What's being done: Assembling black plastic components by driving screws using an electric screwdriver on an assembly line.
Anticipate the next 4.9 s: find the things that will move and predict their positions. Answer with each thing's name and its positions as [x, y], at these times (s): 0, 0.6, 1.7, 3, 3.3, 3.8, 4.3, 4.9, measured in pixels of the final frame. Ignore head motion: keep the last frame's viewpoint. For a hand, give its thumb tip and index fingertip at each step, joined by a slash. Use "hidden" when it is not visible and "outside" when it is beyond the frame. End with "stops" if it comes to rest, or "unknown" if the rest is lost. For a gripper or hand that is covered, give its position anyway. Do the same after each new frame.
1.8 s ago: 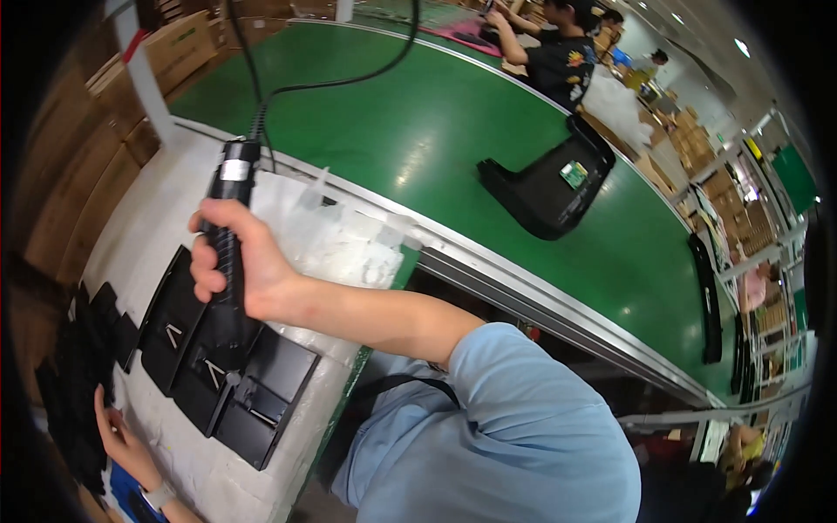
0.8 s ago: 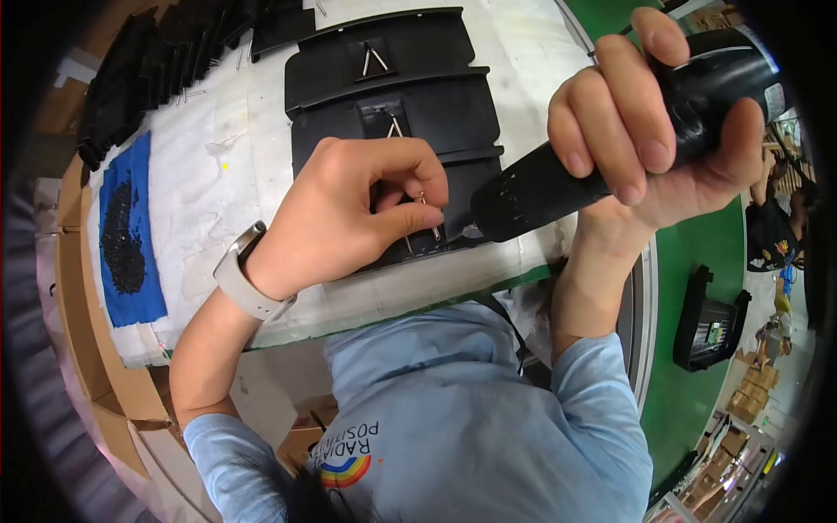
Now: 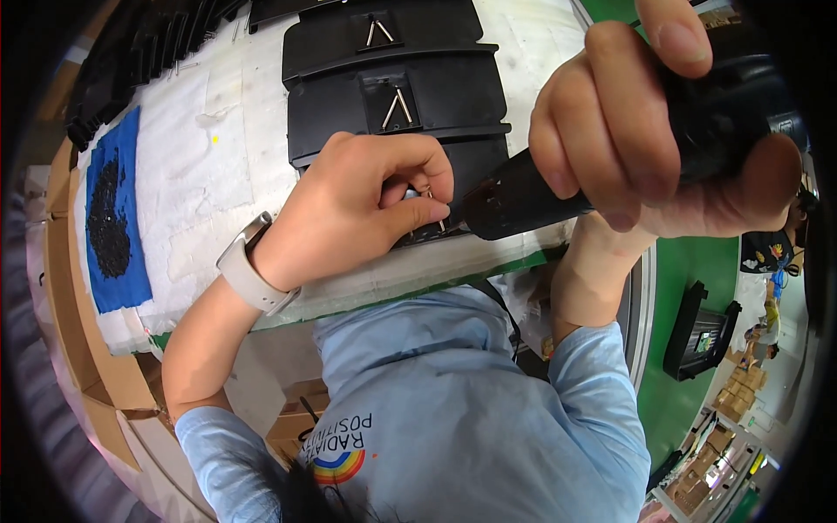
black electric screwdriver: [628, 157] [633, 165] [674, 56] [552, 46] stops
black plastic panel with metal pins: [438, 196] [438, 196] [423, 196] [427, 277] [432, 261] [437, 282] [433, 298] [420, 231]
black plastic panel with metal pins: [396, 98] [396, 98] [396, 98] [396, 98] [396, 98] [354, 120] [352, 118] [373, 73]
black plastic panel with metal pins: [382, 29] [382, 29] [382, 29] outside [398, 113] [366, 181] [377, 194] [522, 22]
left hand: [428, 210]/[429, 196] [434, 209]/[430, 196] [385, 232]/[368, 163] [365, 295]/[384, 273] [366, 285]/[388, 253] [374, 279]/[389, 254] [380, 297]/[393, 280] [333, 252]/[350, 218]
right hand: [754, 138]/[652, 37] [745, 221]/[637, 98] [652, 0]/outside [480, 24]/outside [453, 106]/[448, 58] [454, 204]/[434, 162] [447, 230]/[401, 206] [533, 115]/[544, 51]

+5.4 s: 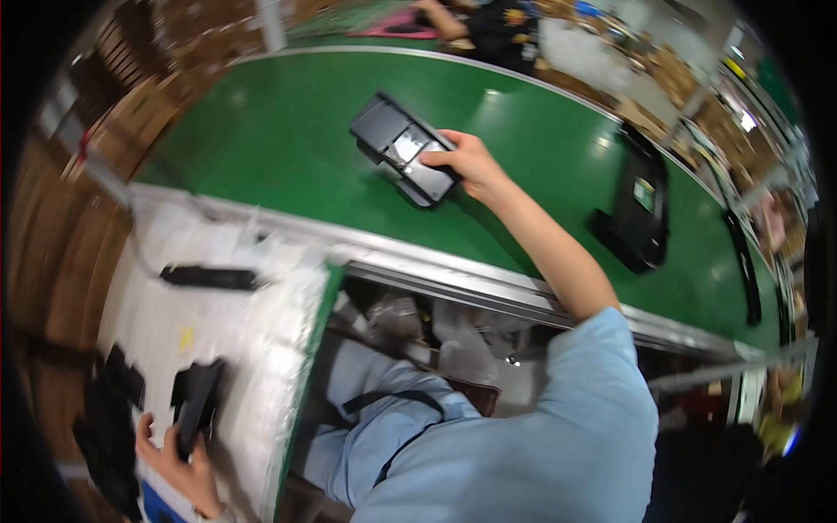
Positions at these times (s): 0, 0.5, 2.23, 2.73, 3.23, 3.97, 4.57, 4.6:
black plastic panel with metal pins: [199, 403] [236, 400] hidden hidden hidden hidden hidden hidden
black plastic panel with metal pins: [405, 149] [617, 195] stops
nested pair of black plastic panels: hidden hidden hidden hidden hidden [118, 364] [97, 337] [98, 336]
left hand: [191, 438]/[175, 430] [206, 415]/[184, 407] unknown
right hand: [418, 158]/[422, 138] [325, 303]/[290, 207] unknown

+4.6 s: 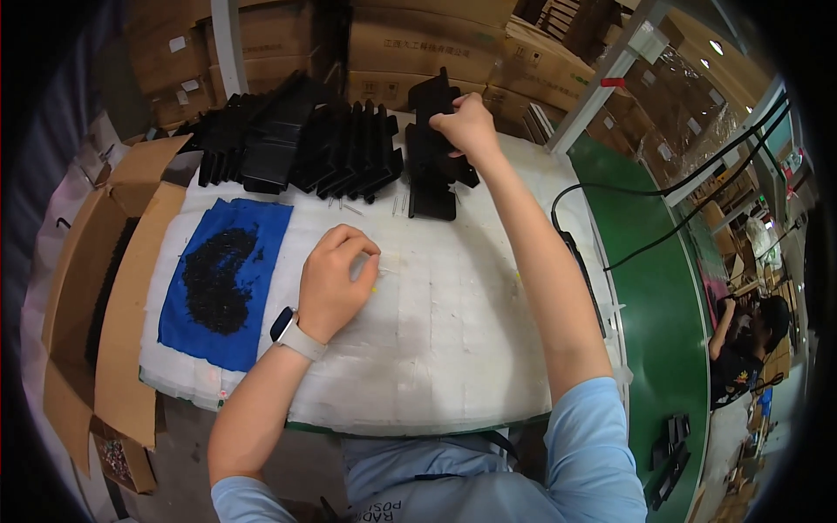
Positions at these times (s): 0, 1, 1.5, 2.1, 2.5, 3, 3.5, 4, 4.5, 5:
nested pair of black plastic panels: [439, 124] [454, 309] [431, 295] [439, 304] [436, 272] [472, 326] [483, 290] stops
black plastic panel: hidden [446, 155] [493, 169] [470, 266] [455, 305] [446, 282] [491, 231] [492, 229] [480, 209] [487, 264]
left hand: [372, 259]/[371, 254] [424, 335]/[434, 269] [403, 312]/[391, 230] [411, 318]/[397, 232] [411, 313]/[399, 230] [393, 350]/[404, 266] [388, 319]/[390, 262] [402, 330]/[399, 279] [367, 294]/[344, 241] [415, 270]/[406, 223]
right hand: [431, 123]/[456, 108] [452, 193]/[474, 164] [524, 205]/[512, 191] [509, 291]/[509, 279] [504, 291]/[501, 250] [467, 281]/[489, 233] [506, 238]/[533, 213] [500, 234]/[529, 207] [487, 222]/[507, 196] [508, 258]/[522, 235]

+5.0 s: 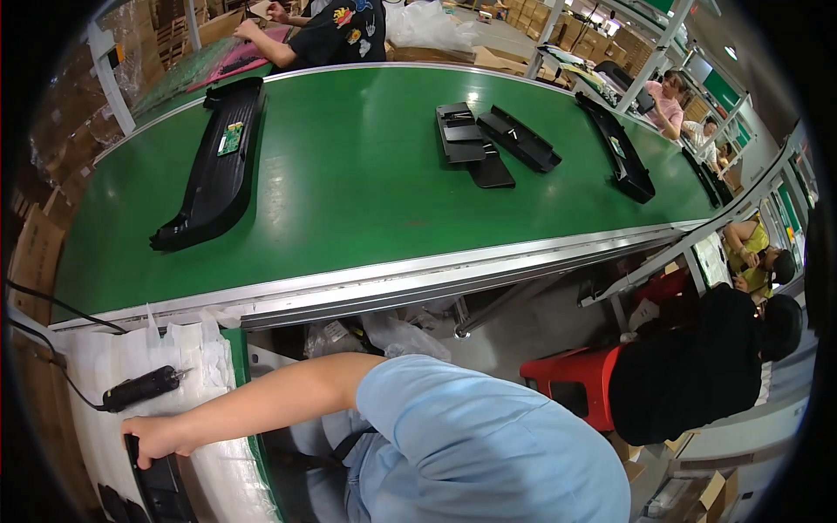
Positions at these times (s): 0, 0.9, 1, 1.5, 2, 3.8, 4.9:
black plastic panel: [161, 484] [184, 507] [187, 511] [192, 504] stops
right hand: [148, 472]/[126, 449] [175, 486]/[159, 466] [175, 484]/[161, 467] [230, 494]/[213, 492] [403, 389]/[402, 382] [447, 351]/[453, 355] [378, 430]/[375, 435]

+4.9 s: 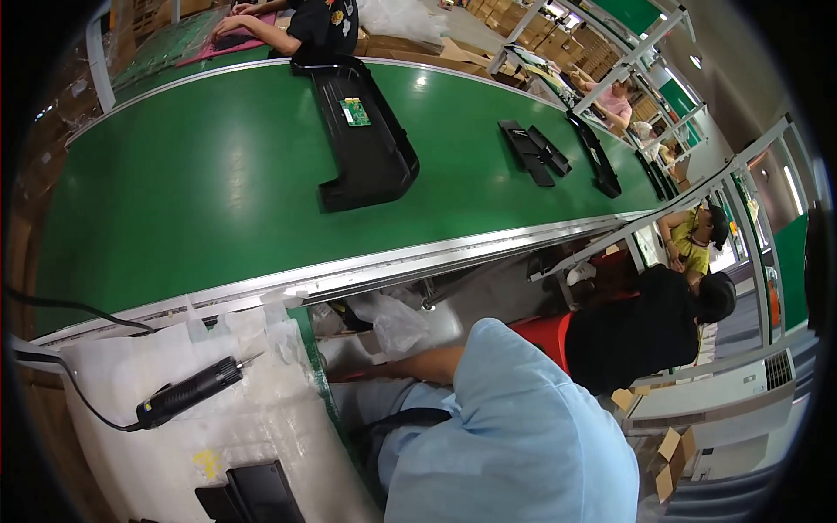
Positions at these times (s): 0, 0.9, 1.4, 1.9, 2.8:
left hand: outside [370, 504]/[364, 502] [392, 496]/[384, 492] [314, 520]/outside [282, 514]/outside
right hand: [370, 399]/[367, 405] [337, 376]/[336, 371] [321, 399]/[313, 393] [316, 434]/[296, 417] [324, 432]/[297, 415]

